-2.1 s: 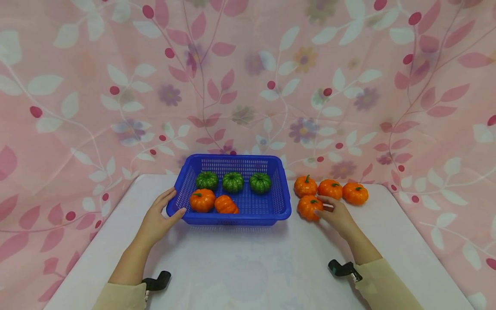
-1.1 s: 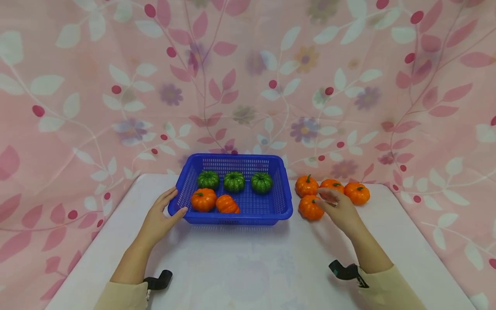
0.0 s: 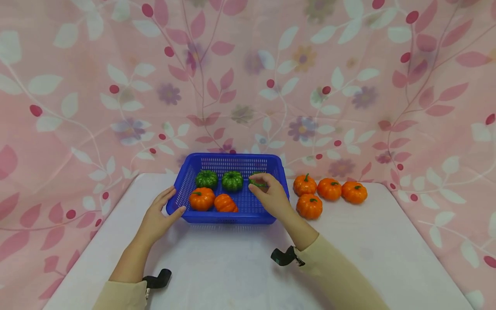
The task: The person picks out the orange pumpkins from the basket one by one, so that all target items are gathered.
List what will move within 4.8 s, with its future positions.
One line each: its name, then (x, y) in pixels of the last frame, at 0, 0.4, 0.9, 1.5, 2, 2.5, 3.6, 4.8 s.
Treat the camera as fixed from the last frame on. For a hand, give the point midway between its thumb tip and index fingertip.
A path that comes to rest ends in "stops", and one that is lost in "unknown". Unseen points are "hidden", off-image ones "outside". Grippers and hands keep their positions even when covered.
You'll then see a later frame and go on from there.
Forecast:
orange pumpkin: (226, 203) (226, 203) (226, 203) (225, 204) (231, 199) (254, 186) (316, 190) (339, 205)
right hand: (248, 182) (229, 187) (218, 195) (217, 200) (223, 194) (250, 177) (320, 182) (342, 201)

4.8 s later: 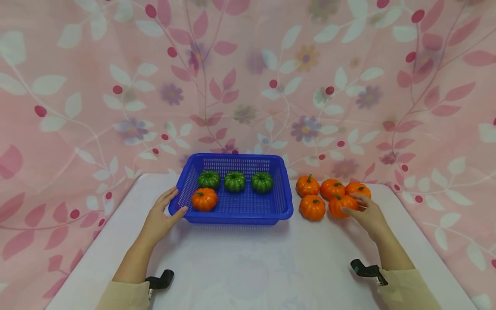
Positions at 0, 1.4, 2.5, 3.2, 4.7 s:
right hand: (345, 202) (344, 211) (347, 208) (321, 188) (216, 187)

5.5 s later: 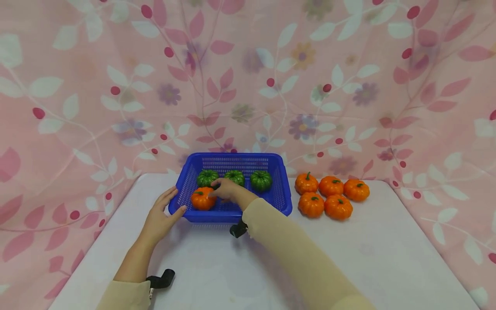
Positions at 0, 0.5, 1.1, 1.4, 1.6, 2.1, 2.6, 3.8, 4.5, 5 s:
orange pumpkin: (204, 199) (203, 200) (206, 193) (212, 186) (220, 182) (242, 177) (279, 181) (364, 198) (369, 211) hidden
right hand: (206, 191) (204, 195) (205, 190) (211, 182) (218, 178) (243, 172) (283, 176) (371, 196) (378, 210) unknown

